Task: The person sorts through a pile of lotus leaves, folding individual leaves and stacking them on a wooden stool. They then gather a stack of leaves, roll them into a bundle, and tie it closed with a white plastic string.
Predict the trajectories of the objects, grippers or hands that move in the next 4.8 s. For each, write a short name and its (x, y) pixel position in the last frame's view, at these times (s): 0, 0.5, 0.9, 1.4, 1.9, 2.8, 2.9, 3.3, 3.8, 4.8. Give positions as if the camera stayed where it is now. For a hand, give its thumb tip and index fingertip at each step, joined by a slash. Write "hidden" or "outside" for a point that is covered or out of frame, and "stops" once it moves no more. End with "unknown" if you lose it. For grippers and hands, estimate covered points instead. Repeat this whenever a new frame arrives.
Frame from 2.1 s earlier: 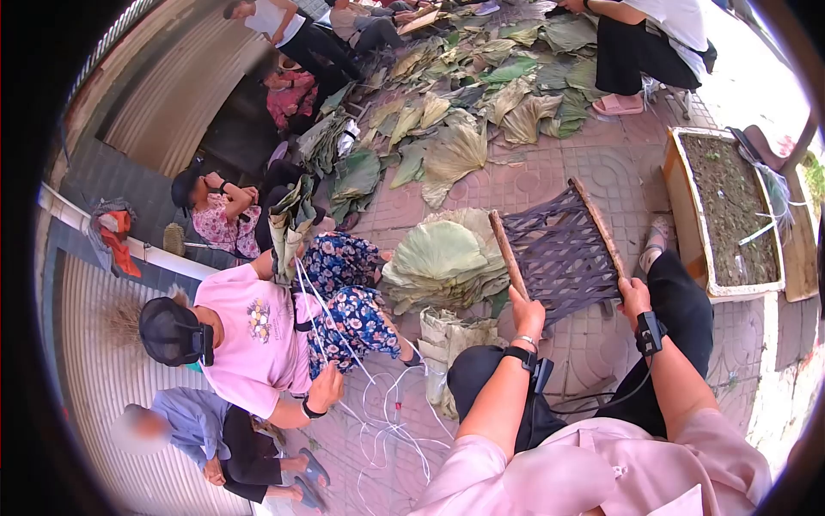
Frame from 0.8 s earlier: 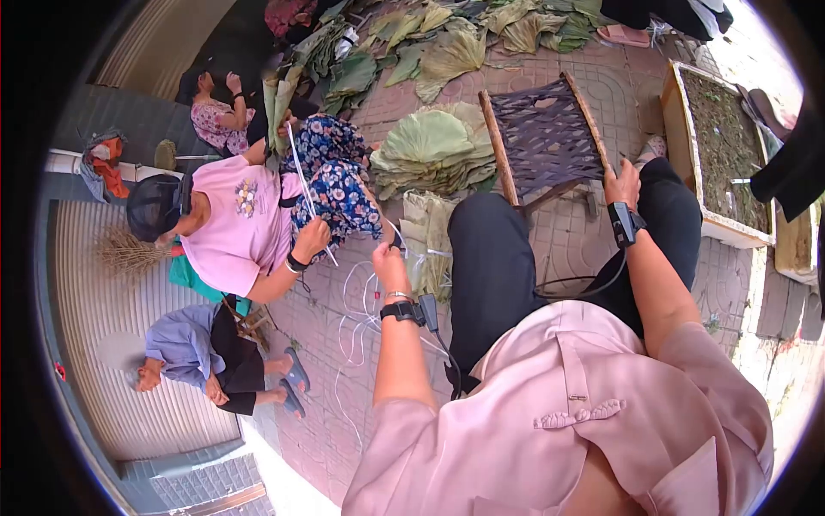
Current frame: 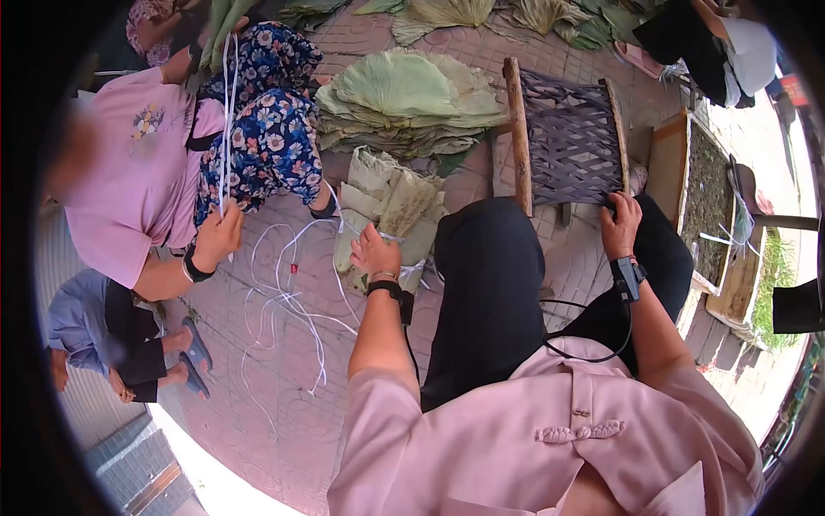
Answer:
wooden stool with woven seat: (567, 138) (568, 140) (600, 150) stops
bundle of lotus leaves: (397, 213) (385, 219) (399, 131) (566, 146) (538, 145) (554, 149) (552, 151) (538, 138) (556, 145) (548, 141)
white plastic string: (391, 237) (385, 246) (447, 192) (639, 231) (639, 245) (650, 257) (648, 258) (651, 258) (660, 263) (660, 263)
left hand: (392, 244)/(370, 226) (388, 248)/(378, 243) (424, 198)/(421, 173) (584, 202)/(606, 194) (607, 227)/(600, 199) (618, 238)/(598, 196) (615, 237)/(595, 196) (606, 223)/(584, 180) (624, 237)/(604, 195) (616, 226)/(594, 190)
right hand: (606, 210)/(611, 197) (608, 203)/(612, 189) (595, 234)/(584, 210) (643, 288)/(624, 251) (656, 251)/(641, 250) (637, 259)/(634, 257) (635, 260)/(633, 261) (639, 261)/(637, 264) (631, 259)/(622, 262) (614, 266)/(614, 264)

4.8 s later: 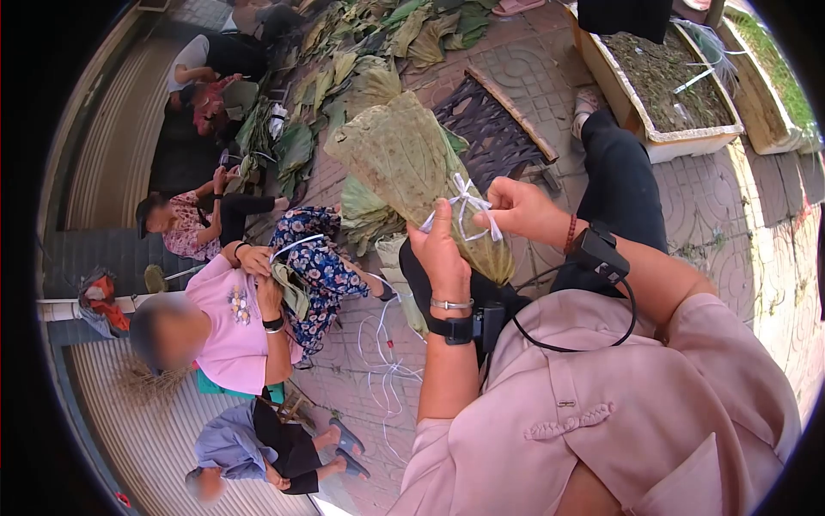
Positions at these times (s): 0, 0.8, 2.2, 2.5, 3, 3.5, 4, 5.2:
bundle of lotus leaves: (415, 174) (388, 191) (400, 204) (411, 209) (442, 186) (428, 199) (403, 174) (445, 176)
white plastic string: (464, 200) (446, 215) (434, 211) (443, 257) (349, 334) (363, 378) hidden hidden
left hand: (441, 200)/(424, 190) (410, 212)/(394, 203) (388, 230)/(413, 204) (391, 233)/(412, 206) (355, 348)/(364, 335) (362, 320)/(370, 313) (444, 192)/(428, 176) (430, 198)/(438, 184)
right hand: (483, 219)/(492, 215) (517, 265)/(526, 268) (504, 203)/(500, 203) (467, 247)/(457, 212) (491, 204)/(473, 187) (476, 215)/(462, 195) (475, 224)/(466, 181) (498, 171)/(498, 164)

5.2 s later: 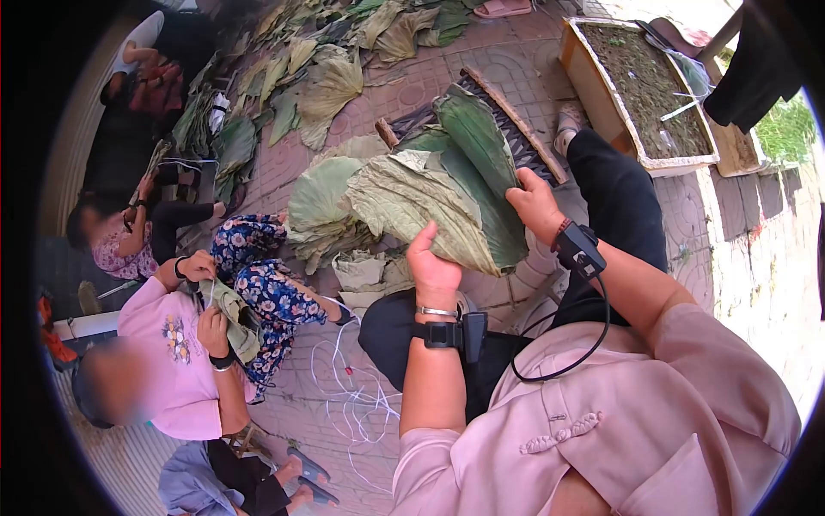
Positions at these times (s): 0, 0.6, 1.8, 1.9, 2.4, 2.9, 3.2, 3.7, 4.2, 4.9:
bundle of lotus leaves: (445, 193) (457, 190) (408, 195) (401, 198) (288, 293) (309, 273) (312, 265) (304, 261) (308, 271) (323, 255)
pale green lotus leaf: hidden hidden hidden hidden (395, 157) (453, 152) (451, 150) (420, 165) stops
left hand: (430, 222)/(434, 203) (455, 230)/(432, 222) (428, 237)/(431, 222) (404, 239)/(402, 223) (322, 300)/(307, 295) (336, 277)/(319, 273) (338, 272)/(319, 268) (336, 271)/(329, 259) (320, 284)/(334, 252) (369, 261)/(351, 247)
right hand: (509, 193)/(507, 185) (495, 201)/(494, 184) (423, 231)/(435, 216) (400, 227)/(413, 215) (453, 129)/(457, 97) (512, 135)/(505, 101) (488, 158)/(477, 135) (383, 261)/(376, 231) (369, 266)/(362, 255) (392, 212)/(392, 212)

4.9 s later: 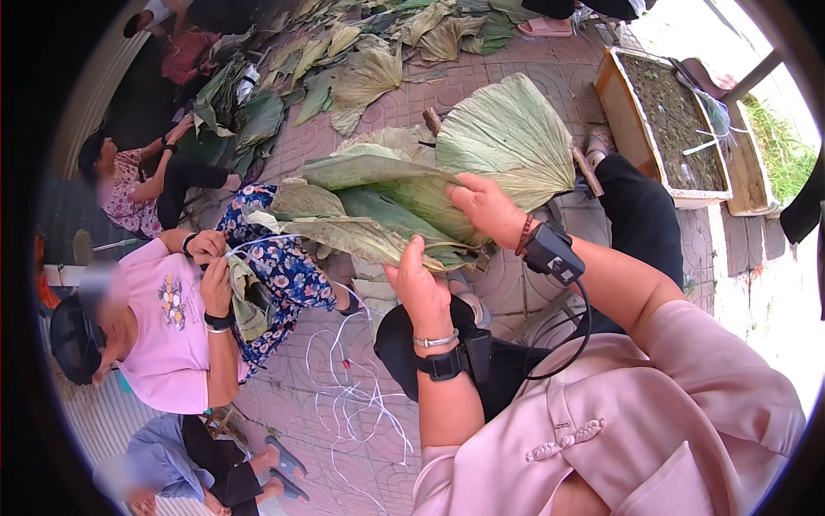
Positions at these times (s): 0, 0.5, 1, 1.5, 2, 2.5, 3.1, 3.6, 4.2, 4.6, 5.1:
bundle of lotus leaves: (367, 226) (369, 234) (372, 235) (374, 236) (369, 232) (364, 221) (367, 195) (372, 205) (385, 204) (381, 211) (367, 215)
pale green lotus leaf: (400, 184) (499, 152) (503, 148) (499, 151) (495, 148) (495, 148) (495, 148) hidden hidden hidden hidden
yellowish brown lotus leaf: hidden hidden hidden hidden hidden hidden hidden (484, 138) (497, 130) (496, 148) (501, 146)
right hand: (448, 193)/(445, 194) (555, 155)/(548, 157) (564, 141)/(566, 144) (558, 158)/(562, 149) (500, 206)/(500, 199) (448, 222)/(448, 219) (438, 218)/(437, 204) (552, 136)/(545, 137) (566, 149)/(567, 152) (568, 158)/(575, 143) (503, 188)/(499, 164)

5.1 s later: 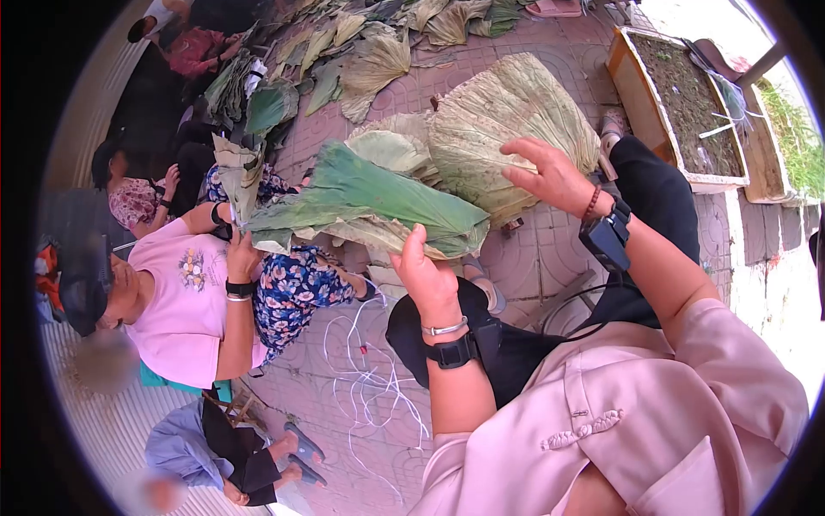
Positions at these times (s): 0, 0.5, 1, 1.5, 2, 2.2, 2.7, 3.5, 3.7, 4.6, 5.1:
bundle of lotus leaves: (374, 209) (361, 199) (365, 200) (364, 211) (363, 222) (362, 220) (359, 225) (462, 132) (512, 130) (512, 126) (517, 133)
spotted green lotus leaf: hidden hidden (426, 142) (513, 129) (514, 138) (512, 141) (506, 139) hidden hidden hidden hidden
left hand: (418, 227)/(397, 208) (437, 233)/(413, 209) (424, 234)/(400, 215) (419, 233)/(394, 220) (419, 232)/(395, 216) (420, 233)/(397, 217) (417, 232)/(394, 217) (465, 211)/(437, 191) (505, 201)/(475, 177) (547, 198)/(518, 170) (548, 200)/(521, 169)
right hand: (511, 177)/(507, 152) (451, 228)/(437, 207) (474, 147)/(473, 139) (563, 147)/(572, 146) (573, 149)/(593, 139) (575, 152)/(594, 142) (472, 264)/(455, 217) (549, 123)/(546, 113) (571, 141)/(572, 131) (591, 131)/(595, 122) (576, 91)/(588, 99)

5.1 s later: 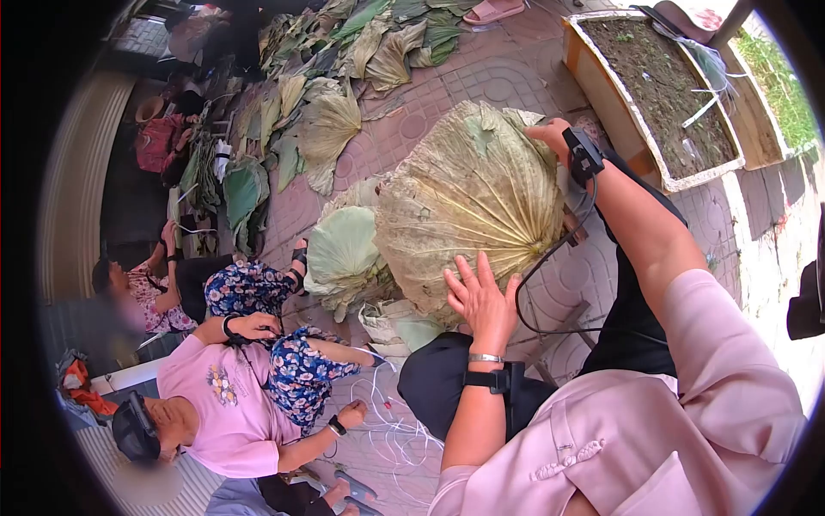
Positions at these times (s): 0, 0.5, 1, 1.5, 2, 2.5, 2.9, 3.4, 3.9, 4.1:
right hand: (530, 130)/(547, 129) (537, 102)/(540, 100) (555, 95)/(555, 104) (488, 141)/(484, 119) (486, 110)/(485, 104) (485, 120)/(485, 118) (475, 137)/(474, 129) (474, 128)/(469, 120) (476, 122)/(460, 110) (475, 127)/(456, 113)

